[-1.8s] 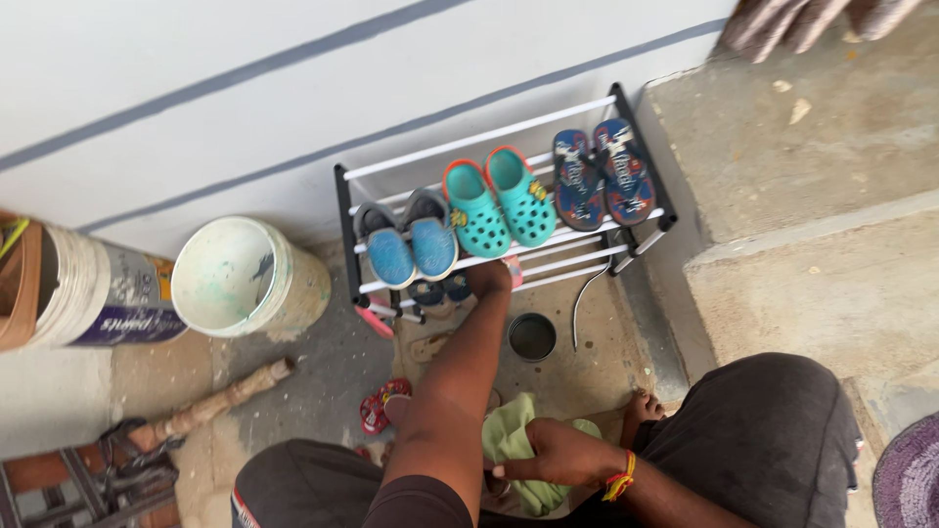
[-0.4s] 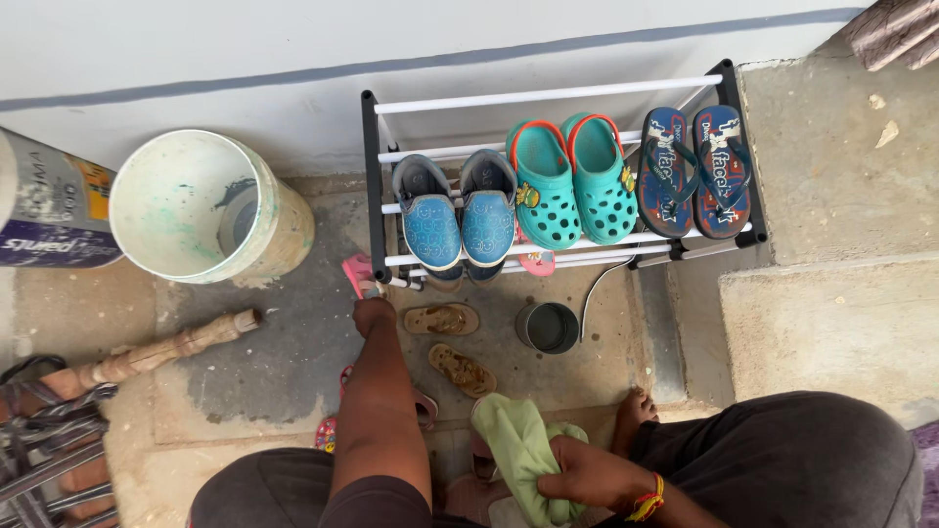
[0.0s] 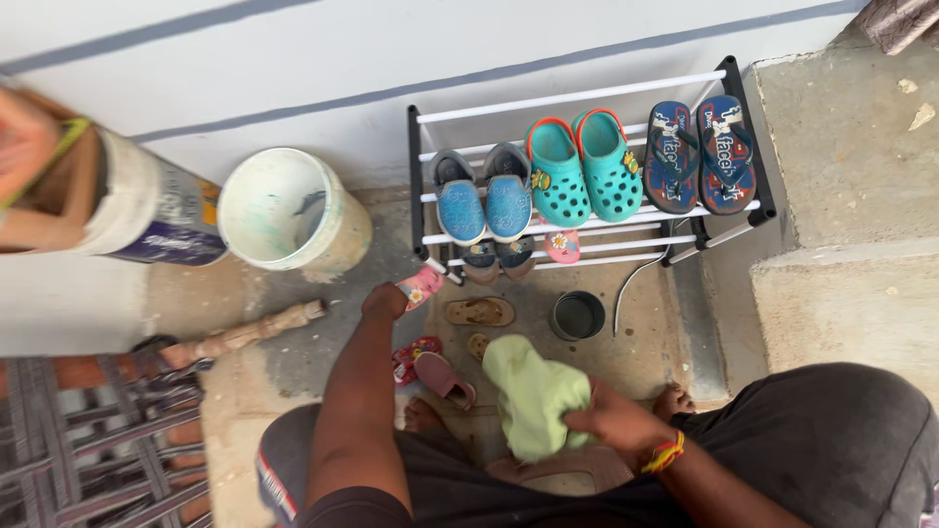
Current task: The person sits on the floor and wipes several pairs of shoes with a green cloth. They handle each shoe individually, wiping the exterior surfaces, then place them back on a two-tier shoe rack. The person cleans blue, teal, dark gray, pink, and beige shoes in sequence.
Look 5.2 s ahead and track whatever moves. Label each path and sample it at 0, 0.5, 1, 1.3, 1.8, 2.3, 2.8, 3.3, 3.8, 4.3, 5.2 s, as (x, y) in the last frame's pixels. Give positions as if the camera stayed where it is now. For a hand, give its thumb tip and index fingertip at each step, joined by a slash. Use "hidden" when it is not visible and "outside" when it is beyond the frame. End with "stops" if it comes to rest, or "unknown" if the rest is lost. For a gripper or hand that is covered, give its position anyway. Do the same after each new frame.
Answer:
green cloth: (534, 396) (617, 401) (573, 451) (579, 444) (633, 356) (583, 438) (591, 428) (609, 416) (599, 340) (620, 396) (575, 405)
pink child's sandal with flower: (420, 286) (492, 380) (630, 506) (595, 503) (565, 479) (572, 515) (578, 493) (582, 511) outside (543, 454) (506, 411)
left hand: (402, 296)/(397, 295) (433, 328)/(436, 327) (505, 320)/(517, 319) (493, 358)/(536, 324) (488, 351)/(541, 322) (507, 360)/(555, 329) (507, 363)/(554, 334) (513, 354)/(556, 334) (554, 375)/(574, 340) (476, 332)/(520, 303) (455, 315)/(497, 287)
right hand: (564, 422)/(540, 396) (605, 370)/(592, 361) (629, 393)/(598, 378) (593, 390)/(572, 378) (585, 415)/(578, 379) (534, 462)/(537, 415) (539, 457)/(545, 403) (679, 347)/(637, 334) (612, 359)/(591, 346) (674, 360)/(637, 336) (605, 384)/(597, 356)

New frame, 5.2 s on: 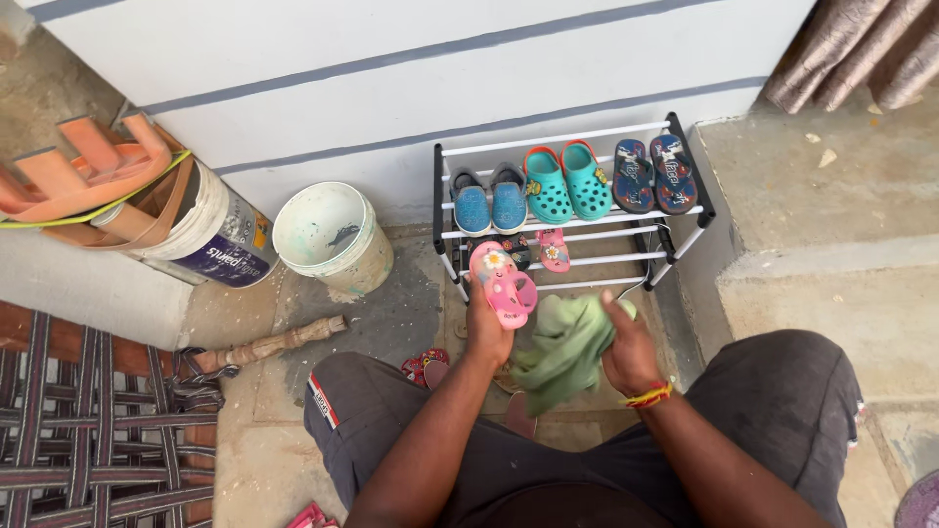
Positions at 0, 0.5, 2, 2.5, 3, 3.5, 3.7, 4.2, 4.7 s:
green cloth: (565, 348) (552, 341) (567, 299) (564, 292) (543, 366) (538, 358) (544, 323) (532, 368) (577, 296)
pink child's sandal with flower: (502, 285) (516, 283) (535, 335) (540, 316) (499, 280) (491, 287) (509, 292) (493, 294) (526, 299)
left hand: (468, 276)/(500, 261) (483, 279)/(519, 265) (518, 301)/(531, 279) (522, 302)/(538, 285) (471, 279)/(500, 266) (460, 283)/(490, 266) (474, 280)/(509, 269) (465, 280)/(497, 271) (496, 287)/(528, 283)
right hand: (586, 326)/(579, 308) (531, 352)/(529, 332) (539, 308)/(534, 294) (566, 287)/(550, 277) (569, 320)/(547, 328) (559, 323)/(543, 310) (569, 303)/(546, 300) (564, 317)/(536, 320) (544, 330)/(531, 323)

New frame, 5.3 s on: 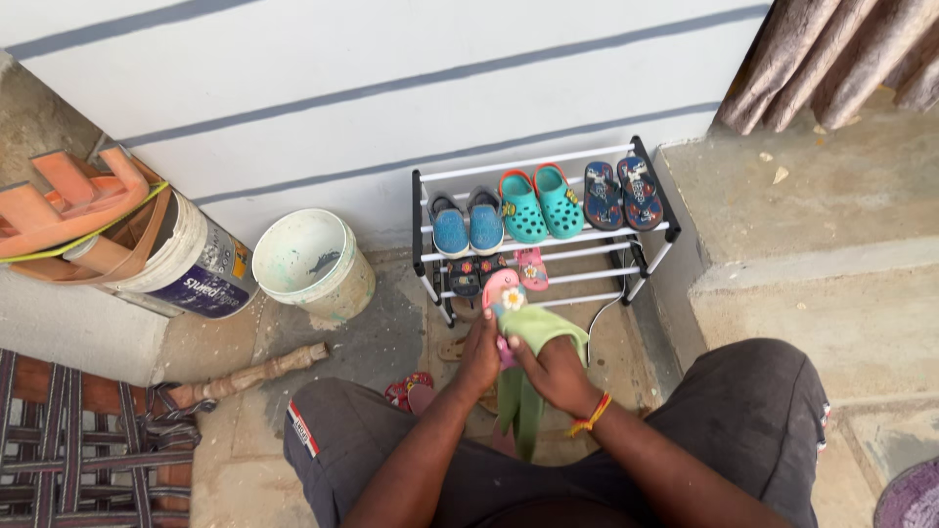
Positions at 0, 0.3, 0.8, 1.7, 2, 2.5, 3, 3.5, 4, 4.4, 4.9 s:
green cloth: (537, 337) (537, 330) (545, 360) (532, 379) (533, 371) (525, 354) (573, 344) (569, 334) (434, 463) (480, 471) (480, 471)
pink child's sandal with flower: (505, 304) (502, 309) (489, 301) (492, 307) (482, 297) (491, 300) (519, 329) (530, 333) (525, 326) (570, 393) (593, 349)
left hand: (484, 309)/(510, 301) (479, 305)/(508, 295) (459, 294)/(492, 282) (458, 298)/(492, 285) (450, 296)/(483, 273) (457, 300)/(493, 288) (495, 314)/(520, 301) (503, 317)/(525, 314) (495, 317)/(528, 311) (552, 359)/(586, 368) (557, 368)/(572, 387)
right hand: (515, 335)/(508, 319) (518, 338)/(514, 325) (551, 330)/(548, 342) (544, 343)/(531, 341) (523, 369)/(515, 351) (519, 360)/(510, 353) (582, 289)/(559, 291) (593, 299)/(566, 301) (469, 421)/(434, 436) (566, 353)/(555, 323) (615, 337)/(600, 327)

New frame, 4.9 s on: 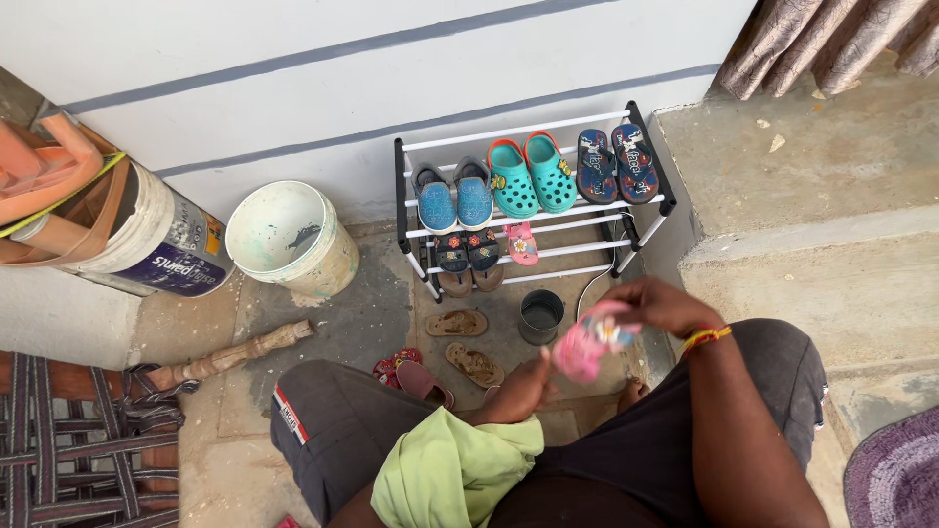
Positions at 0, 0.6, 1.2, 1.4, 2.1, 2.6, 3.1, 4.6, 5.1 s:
green cloth: (452, 469) (452, 469) (452, 469) (452, 469) (452, 469) (452, 469) (452, 469) (526, 388) (572, 278)
pink child's sandal with flower: (593, 340) (564, 258) (548, 245) (550, 244) (557, 238) stops
beige flip-flop: (456, 323) (456, 323) (456, 323) (456, 323) (460, 322) (459, 311) (494, 287) (470, 296) (500, 316)
left hand: (551, 355)/(565, 374) (572, 425)/(544, 409) (568, 419)/(537, 410) (564, 418)/(535, 409) (564, 426)/(537, 422) (557, 418)/(536, 419) (496, 328)/(481, 321) (444, 292)/(480, 276) (472, 295)/(507, 285)
right hand: (611, 324)/(595, 313) (577, 262)/(578, 258) (556, 250)/(561, 246) (562, 253)/(571, 253) (482, 355)/(477, 348) (479, 341)/(476, 337) (528, 303)/(516, 292) (524, 357)/(500, 345) (528, 280)/(525, 254)

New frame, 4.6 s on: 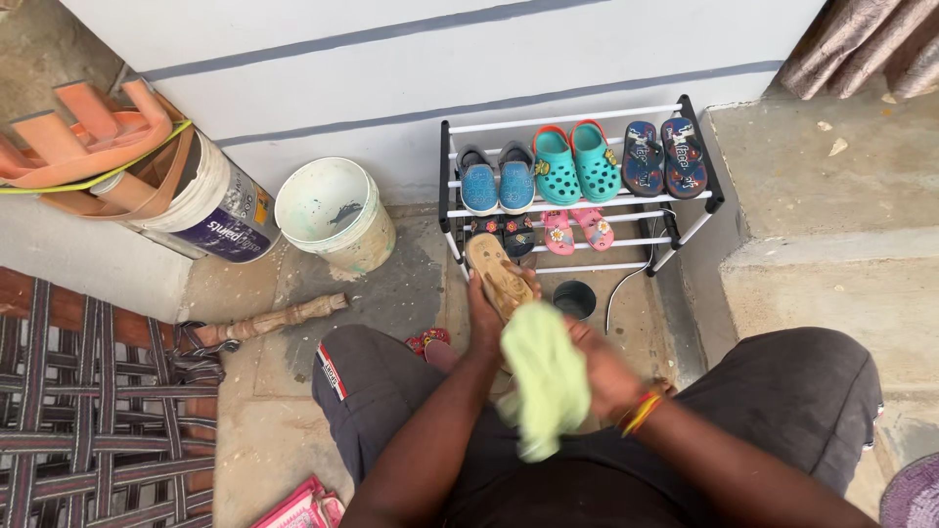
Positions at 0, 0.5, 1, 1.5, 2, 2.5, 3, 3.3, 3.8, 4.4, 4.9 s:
green cloth: (544, 377) (599, 271) (543, 360) (581, 261) (533, 309) (535, 298) (540, 363) (552, 342) (542, 308) (548, 324) (569, 300)
beige flip-flop: (499, 279) (527, 299) (525, 306) (528, 294) (498, 260) (510, 255) (491, 260) (516, 274) (523, 273) (536, 292) (539, 314)
left hand: (473, 275)/(508, 261) (500, 278)/(534, 272) (507, 281)/(542, 286) (503, 277)/(537, 281) (482, 258)/(516, 257) (494, 260)/(526, 258) (468, 251)/(498, 240) (485, 257)/(518, 248) (495, 259)/(527, 254) (517, 267)/(544, 261) (539, 287)/(542, 275)
right hand: (549, 341)/(526, 328) (558, 266)/(557, 240) (554, 307)/(551, 282) (584, 253)/(590, 237) (512, 327)/(512, 292) (526, 310)/(523, 281) (536, 344)/(526, 315) (564, 297)/(560, 271) (541, 330)/(532, 300) (550, 295)/(548, 257) (560, 293)/(551, 257)

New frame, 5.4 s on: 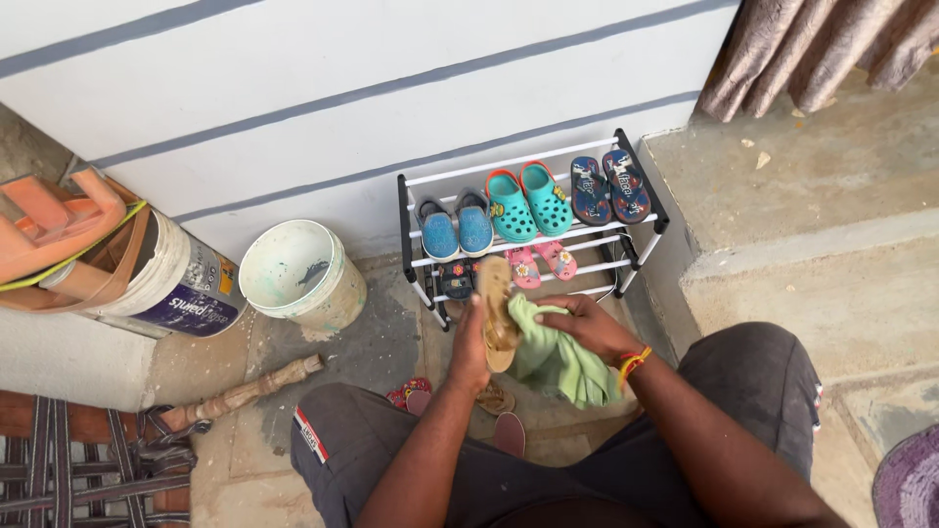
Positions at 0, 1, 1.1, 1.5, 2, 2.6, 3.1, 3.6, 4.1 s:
green cloth: (558, 356) (547, 384) (548, 397) (502, 395) (543, 317) (537, 340) (566, 301) (536, 335) (574, 342)
beige flip-flop: (496, 312) (475, 307) (461, 304) (462, 299) (504, 322) (511, 342) (505, 330) (510, 339) (506, 350)
left hand: (474, 298)/(499, 287) (448, 294)/(478, 282) (441, 294)/(467, 281) (438, 296)/(455, 280) (491, 306)/(508, 292) (492, 308)/(519, 310) (490, 307)/(518, 311) (500, 307)/(520, 307) (515, 317)/(530, 333)
right hand: (545, 315)/(536, 301) (519, 343)/(513, 335) (517, 358)/(508, 356) (507, 365)/(506, 341) (534, 302)/(534, 278) (544, 305)/(545, 272) (555, 297)/(559, 267) (542, 311)/(538, 279) (547, 336)/(546, 290)

